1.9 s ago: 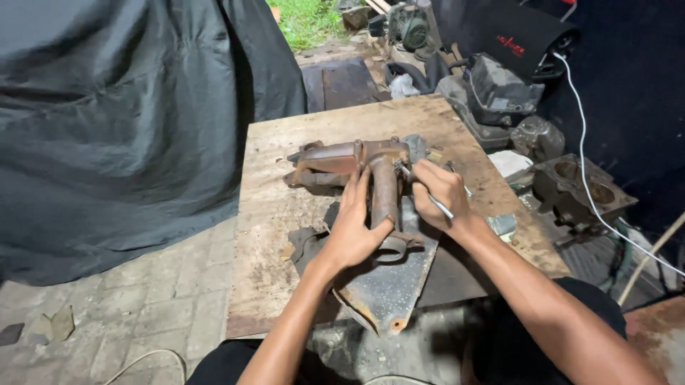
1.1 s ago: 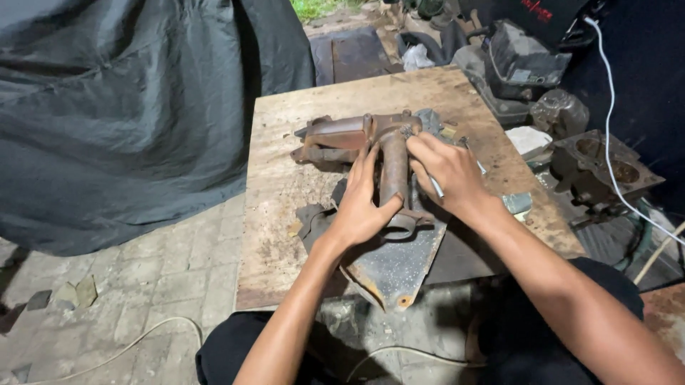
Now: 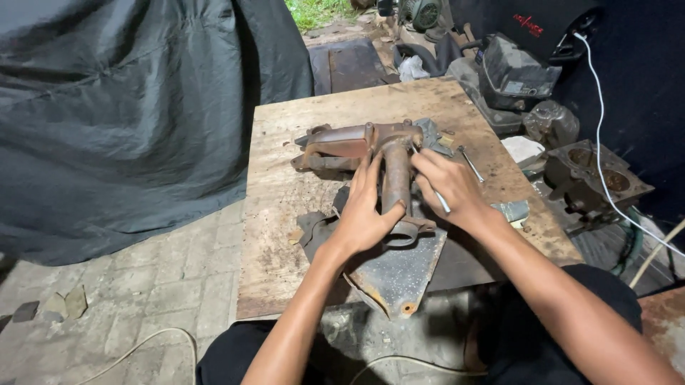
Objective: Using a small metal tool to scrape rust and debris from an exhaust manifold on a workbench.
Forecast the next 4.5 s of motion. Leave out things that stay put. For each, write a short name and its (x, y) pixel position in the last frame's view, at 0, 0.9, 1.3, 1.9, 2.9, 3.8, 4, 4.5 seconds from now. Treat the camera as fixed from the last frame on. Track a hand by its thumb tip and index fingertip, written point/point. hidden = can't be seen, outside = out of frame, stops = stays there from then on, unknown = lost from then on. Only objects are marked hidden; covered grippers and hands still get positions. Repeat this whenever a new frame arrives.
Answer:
small silver metal scraping tool: (431, 179) (436, 179) (454, 190) (428, 169) (440, 178) (446, 185) (456, 182) (440, 190)
right hand: (421, 176)/(409, 164) (426, 174)/(413, 169) (447, 185)/(430, 180) (420, 157)/(421, 150) (420, 174)/(425, 168) (433, 172)/(433, 167) (446, 171)/(442, 170) (434, 180)/(427, 184)

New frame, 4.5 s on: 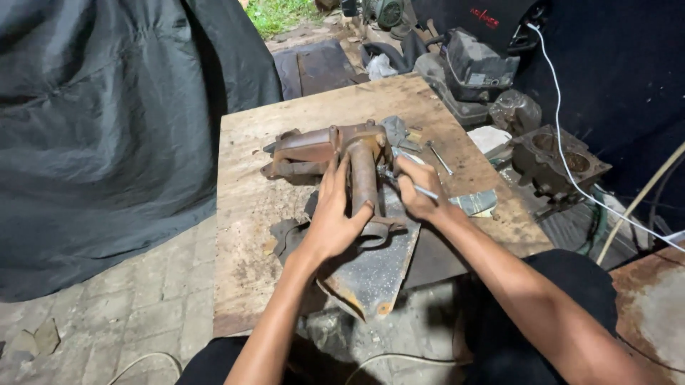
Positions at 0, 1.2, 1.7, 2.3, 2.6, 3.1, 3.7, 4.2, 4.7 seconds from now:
right hand: (403, 176)/(397, 181) (392, 178)/(391, 185) (385, 185)/(380, 177) (383, 185)/(382, 178) (389, 171)/(392, 170) (395, 179)/(384, 169) (405, 176)/(397, 168) (398, 191)/(388, 187) (405, 170)/(396, 165)

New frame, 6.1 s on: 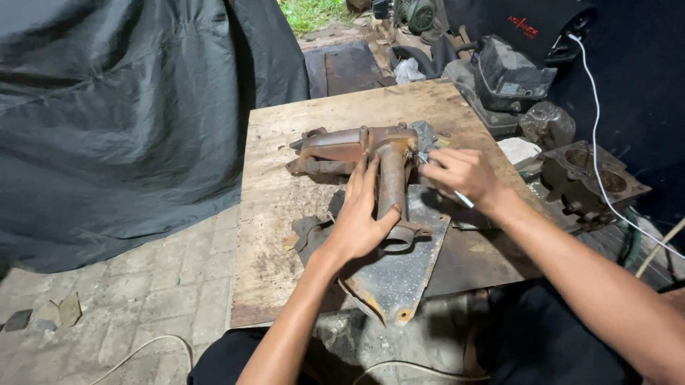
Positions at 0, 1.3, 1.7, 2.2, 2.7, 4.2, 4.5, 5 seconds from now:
small silver metal scraping tool: (445, 182) (436, 202) (435, 203) (443, 188) (440, 186) (446, 183) (430, 204) (449, 177)
right hand: (428, 172)/(426, 174) (417, 193)/(414, 191) (416, 195)/(412, 193) (419, 176)/(418, 172) (426, 181)/(421, 177) (429, 176)/(424, 169) (414, 200)/(407, 195) (434, 172)/(426, 161)

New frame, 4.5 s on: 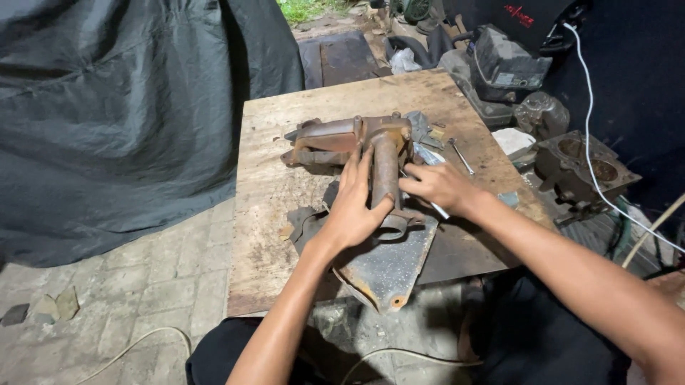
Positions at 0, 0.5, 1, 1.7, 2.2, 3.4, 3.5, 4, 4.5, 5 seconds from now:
small silver metal scraping tool: (426, 195) (445, 168) (431, 185) (433, 179) (425, 190) (427, 195) (436, 175) (426, 179) (423, 174) (430, 172)
left hand: (392, 198)/(372, 146) (392, 200)/(372, 147) (391, 201)/(373, 146) (392, 200)/(373, 144) (393, 197)/(374, 144) (393, 200)/(375, 148) (393, 201)/(376, 147) (392, 199)/(376, 148) (393, 199)/(367, 141) (362, 173)/(337, 137)
right hand: (409, 191)/(402, 186) (429, 163)/(421, 152) (417, 180)/(406, 171) (418, 173)/(407, 165) (405, 185)/(399, 179) (407, 190)/(400, 186) (415, 168)/(407, 162) (414, 171)/(408, 173) (411, 169)/(402, 165) (415, 166)/(410, 164)

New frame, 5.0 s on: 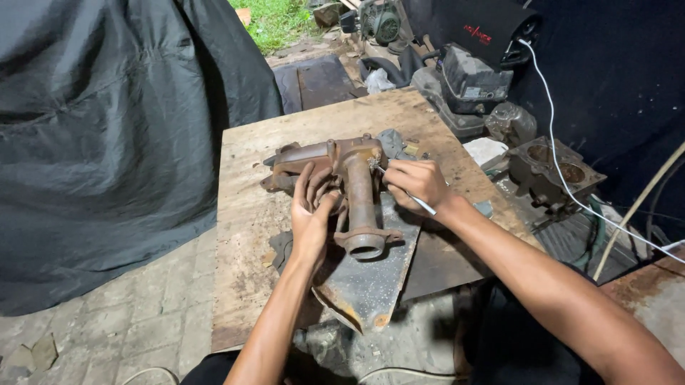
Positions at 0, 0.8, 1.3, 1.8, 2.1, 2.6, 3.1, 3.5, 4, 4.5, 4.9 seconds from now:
small silver metal scraping tool: (405, 188) (403, 196) (399, 186) (409, 208) (388, 181) (403, 199) (404, 201) (395, 178) (399, 173) (393, 185) (441, 151)
left hand: (337, 194)/(311, 162) (363, 203)/(342, 169) (367, 199)/(341, 163) stops
right hand: (389, 184)/(385, 182) (387, 190)/(383, 182) (382, 185)/(380, 179) (392, 200)/(386, 195) (375, 175)/(365, 168) (387, 188)/(381, 188) (388, 191)/(378, 185) (385, 170)/(372, 168) (382, 156)/(370, 158) (378, 178)/(366, 163) (422, 137)/(425, 120)

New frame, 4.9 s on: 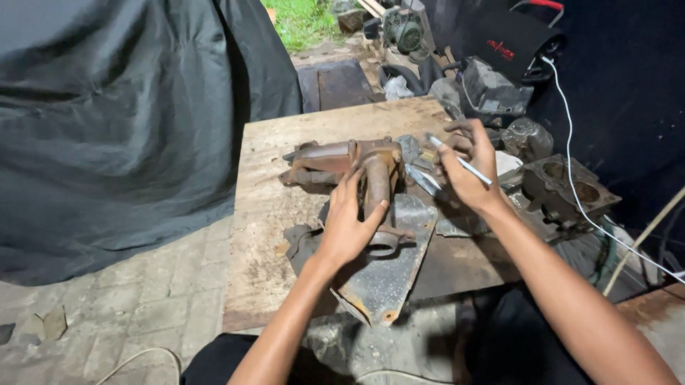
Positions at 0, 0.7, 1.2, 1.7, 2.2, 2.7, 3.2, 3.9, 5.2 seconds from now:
small silver metal scraping tool: (460, 160) (414, 185) (408, 183) (413, 185) (418, 184) (422, 190) (417, 208) (427, 194) (421, 202)
right hand: (442, 146)/(447, 129) (404, 170)/(405, 178) (396, 172)/(403, 179) (401, 168)/(398, 178) (411, 170)/(410, 180) (414, 177)/(411, 187) (400, 193)/(406, 198) (411, 184)/(410, 178) (399, 198)/(401, 185)

